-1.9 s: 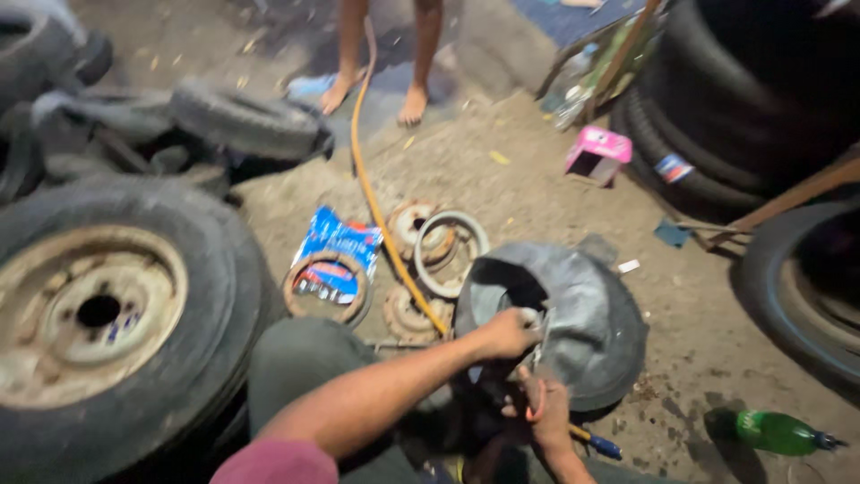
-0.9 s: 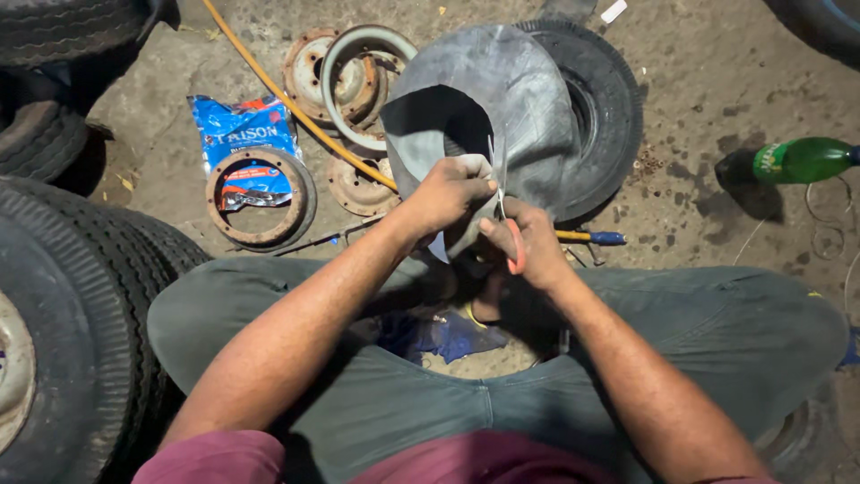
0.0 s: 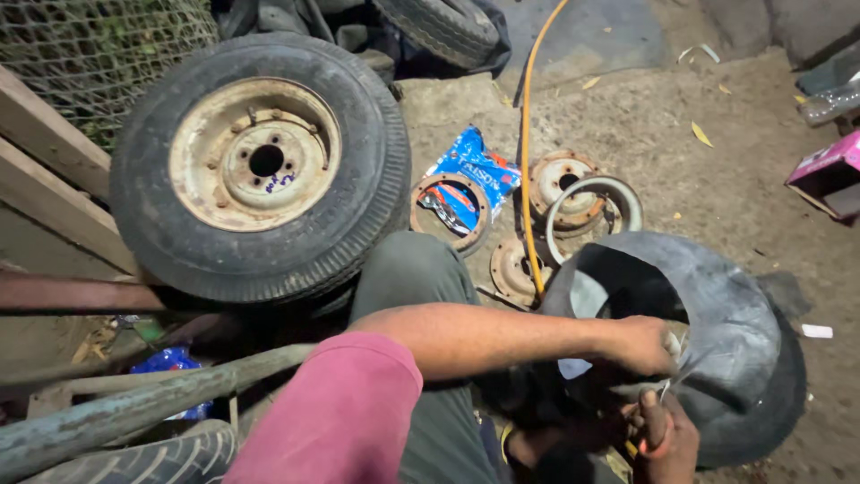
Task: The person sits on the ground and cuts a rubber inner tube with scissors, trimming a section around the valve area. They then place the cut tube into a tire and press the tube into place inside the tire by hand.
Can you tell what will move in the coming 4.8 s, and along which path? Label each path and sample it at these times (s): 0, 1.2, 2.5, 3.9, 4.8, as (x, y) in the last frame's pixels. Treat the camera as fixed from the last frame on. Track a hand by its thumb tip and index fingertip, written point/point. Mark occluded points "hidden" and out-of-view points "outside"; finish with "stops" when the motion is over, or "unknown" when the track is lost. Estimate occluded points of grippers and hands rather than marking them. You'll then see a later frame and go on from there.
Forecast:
orange-handled scissors: (661, 403) (658, 411) (653, 411) (659, 432) (663, 421)
gray rubber inner tube: (679, 309) (670, 333) (694, 348) (722, 389) (718, 374)
gray rubber strip: hidden hidden hidden (683, 356) (642, 367)
left hand: (672, 374)/(669, 374) (656, 389)/(646, 390) (644, 398)/(632, 403) (699, 354)/(697, 354) (666, 372)/(664, 369)
right hand: (643, 397)/(637, 397) (649, 407)/(628, 418) (635, 413)/(618, 402) (634, 423)/(634, 405) (627, 420)/(664, 406)

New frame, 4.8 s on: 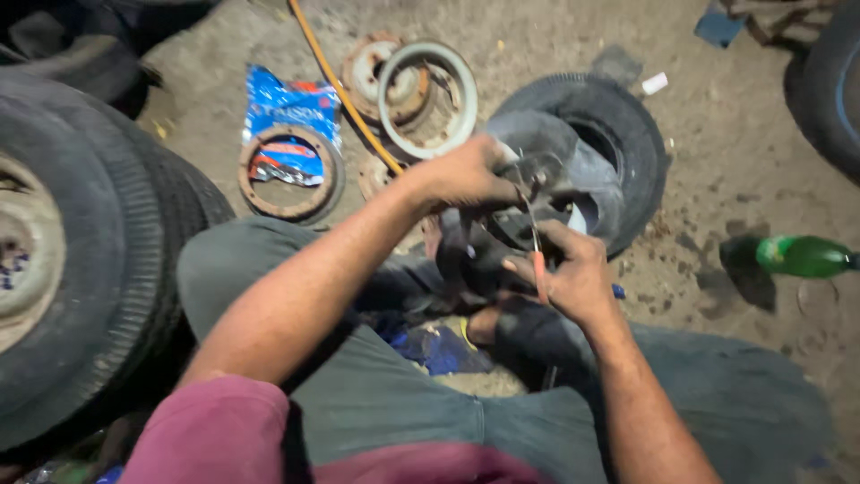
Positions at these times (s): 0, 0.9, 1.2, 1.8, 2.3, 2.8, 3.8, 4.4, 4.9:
gray rubber inner tube: (554, 175) (549, 171) (548, 171) (538, 172) (536, 173) (540, 166) (535, 172) stops
gray rubber strip: (497, 208) (498, 213) (498, 214) (490, 223) (490, 226) (492, 210) (503, 222) (505, 225) (512, 227)
left hand: (514, 201)/(515, 198) (513, 204)/(515, 200) (511, 202)/(514, 198) (512, 211)/(513, 209) (515, 216)/(516, 214) (515, 198)/(510, 195) (526, 209)/(533, 206) (525, 203)/(528, 200) (529, 205)/(526, 204)

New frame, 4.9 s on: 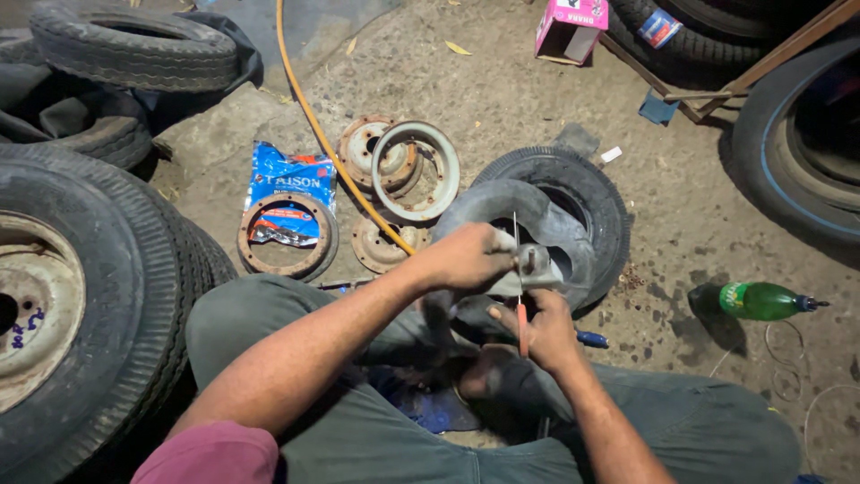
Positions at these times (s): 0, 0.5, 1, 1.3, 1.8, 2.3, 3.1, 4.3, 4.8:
orange-handled scissors: (520, 293) (524, 293) (519, 298) (521, 299) (522, 307) (527, 308) (529, 313) (596, 298) (634, 246)
gray rubber inner tube: (520, 235) (532, 232) (537, 234) (544, 236) (536, 237) (527, 237) (516, 238) (519, 267) (520, 273)
gray rubber strip: (500, 282) (513, 281) (498, 289) (501, 292) (506, 301) (501, 306) (500, 310) (522, 240) (496, 232)
left hand: (514, 262)/(511, 262) (517, 265)/(513, 267) (514, 266)/(508, 270) (517, 267)/(514, 276) (515, 279)/(529, 275) (517, 293)/(534, 283) (517, 302)/(512, 298) (515, 248)/(513, 245) (496, 203)/(497, 212)
right hand: (494, 308)/(510, 293) (495, 316)/(514, 312) (495, 321)/(495, 303) (497, 325)/(494, 303) (497, 329)/(502, 301) (505, 336)/(509, 307) (505, 331)/(507, 314) (558, 283)/(570, 281) (633, 275)/(628, 266)

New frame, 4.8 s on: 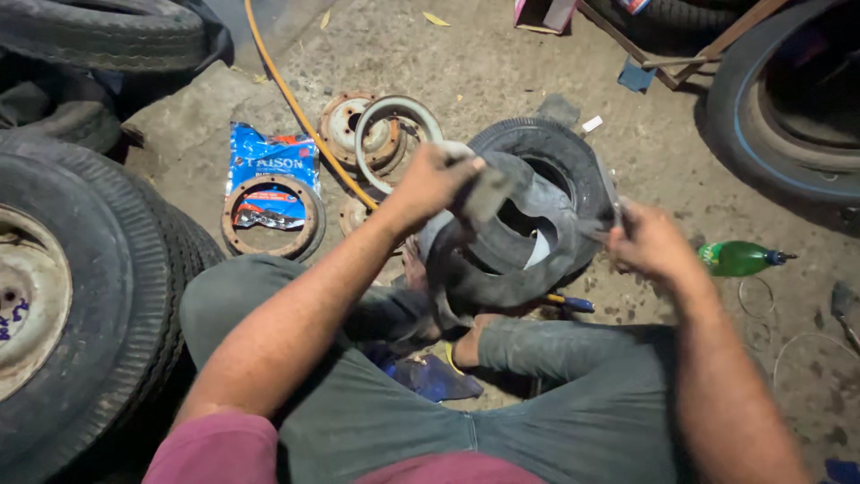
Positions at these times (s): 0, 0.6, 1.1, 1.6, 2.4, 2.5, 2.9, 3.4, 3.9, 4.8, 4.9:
orange-handled scissors: (615, 208) (542, 221) (539, 236) (519, 237) (541, 224) (552, 218) (561, 212) (524, 233) (521, 236) (515, 229) (524, 230)
gray rubber strip: (484, 199) (489, 209) (486, 216) (493, 244) (499, 231) (499, 220) (510, 229) (496, 231) (494, 239) (487, 233) (488, 228)
left hand: (483, 170)/(484, 179) (496, 180)/(500, 187) (499, 189)/(501, 196) (506, 223)/(515, 221) (502, 201)/(502, 200) (503, 189)/(502, 189) (520, 199)/(521, 192) (510, 195)/(514, 194) (506, 208)/(512, 208) (501, 202)/(502, 204) (502, 196)/(502, 199)
right hand: (615, 236)/(610, 228) (522, 246)/(529, 219) (518, 259)/(526, 215) (507, 261)/(519, 227) (521, 238)/(523, 225) (520, 240)/(521, 225) (533, 229)/(536, 215) (497, 255)/(517, 217) (495, 257)/(519, 222) (493, 248)/(505, 233) (503, 239)/(511, 226)

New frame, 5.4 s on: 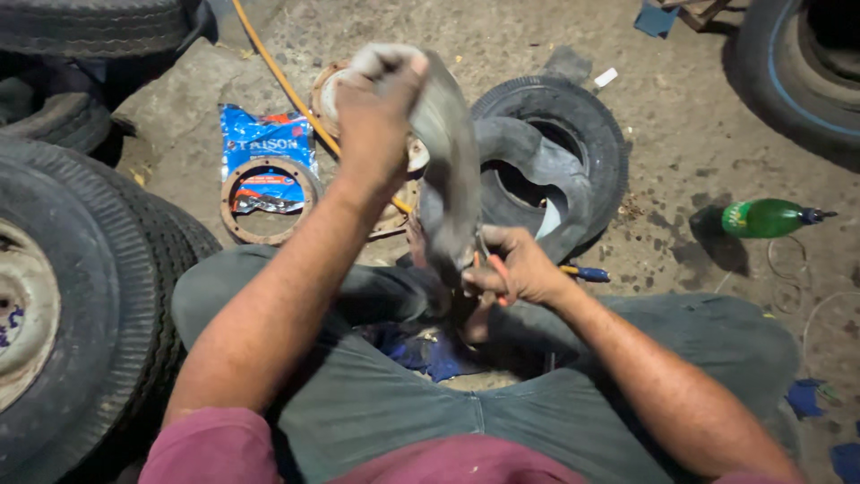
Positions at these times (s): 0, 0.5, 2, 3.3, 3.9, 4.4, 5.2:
orange-handled scissors: (486, 259) (521, 219) (762, 139) (515, 188) (493, 181) (487, 184) (490, 191)
gray rubber strip: (450, 155) (493, 193) (489, 147) (463, 201) (443, 198) (431, 197) (439, 208)
left hand: (428, 73)/(428, 73) (503, 148)/(502, 146) (436, 88)/(428, 77) (491, 153)/(499, 152) (470, 150)/(478, 147) (463, 146)/(473, 135) (474, 168)/(481, 164)
right hand: (466, 276)/(466, 262) (492, 235)/(496, 200) (707, 149)/(727, 149) (490, 218)/(501, 189) (465, 212)/(483, 183) (455, 215)/(472, 192) (468, 220)/(469, 185)

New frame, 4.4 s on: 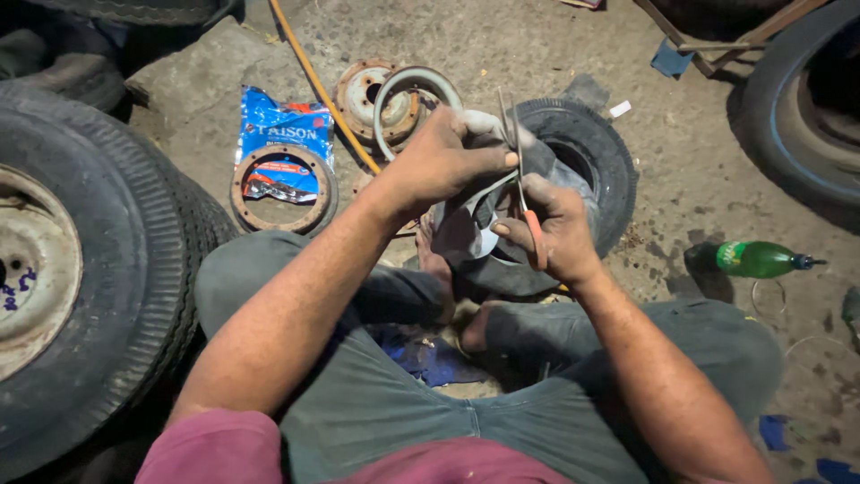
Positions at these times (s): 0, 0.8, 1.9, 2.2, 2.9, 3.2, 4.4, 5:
orange-handled scissors: (523, 202) (522, 208) (520, 223) (519, 223) (523, 221) (522, 224) (518, 218) (518, 229)
gray rubber strip: (473, 208) (475, 219) (465, 232) (464, 232) (477, 222) (472, 231) (473, 209) (471, 232)
left hand: (513, 164)/(521, 154) (516, 186)/(520, 182) (505, 199)/(504, 198) (505, 204)/(503, 201) (504, 190)/(507, 191) (504, 203)/(510, 199) (488, 177)/(487, 181) (498, 209)/(505, 202)
right hand: (488, 228)/(507, 208) (498, 234)/(501, 200) (493, 250)/(506, 217) (493, 250)/(504, 206) (498, 251)/(512, 208) (497, 247)/(521, 211) (493, 254)/(491, 229) (492, 257)/(518, 216)

